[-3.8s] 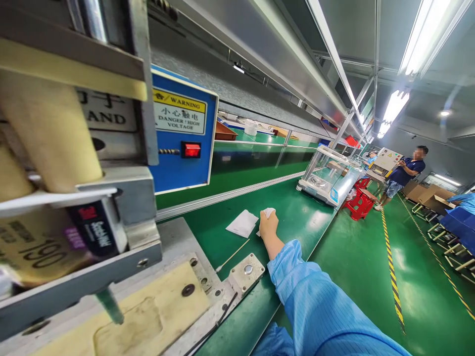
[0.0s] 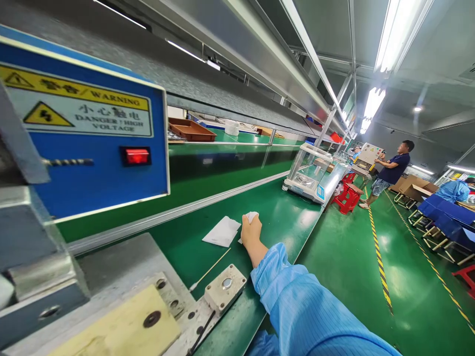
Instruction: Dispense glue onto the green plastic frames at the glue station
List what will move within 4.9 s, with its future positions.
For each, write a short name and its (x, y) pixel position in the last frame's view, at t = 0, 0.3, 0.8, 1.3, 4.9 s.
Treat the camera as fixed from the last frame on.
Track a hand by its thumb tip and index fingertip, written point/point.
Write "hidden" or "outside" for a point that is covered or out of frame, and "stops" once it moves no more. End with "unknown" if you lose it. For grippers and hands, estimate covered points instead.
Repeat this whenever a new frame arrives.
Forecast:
crumpled white wipe: (251, 217) (253, 217) (257, 219) (258, 219) (252, 265)

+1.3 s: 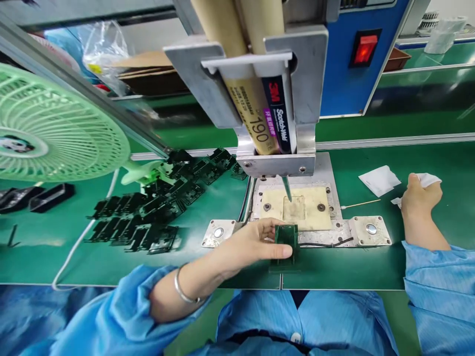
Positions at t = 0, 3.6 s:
crumpled white wipe: (425, 181) (400, 225)
green plastic frame: (286, 243) (296, 207)
left hand: (295, 254)/(291, 232) (229, 223)/(224, 217)
right hand: (409, 177)/(412, 177) (377, 221)/(389, 222)

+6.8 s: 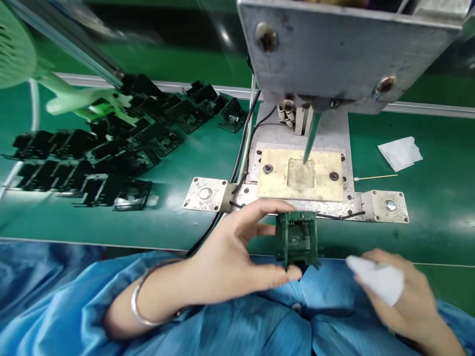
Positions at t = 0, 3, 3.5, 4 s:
crumpled white wipe: (379, 278) (410, 211) (415, 211) (415, 211)
green plastic frame: (298, 240) (215, 90) (219, 91) (219, 91)
green plastic frame: (232, 116) hidden (209, 120) (293, 193)
left hand: (297, 273)/(296, 214) (237, 124)/(228, 105) (213, 123)/(203, 96) (305, 198)/(303, 178)
right hand: (362, 270)/(366, 268) (399, 203)/(397, 209) (404, 202)/(401, 202) (404, 202)/(400, 203)

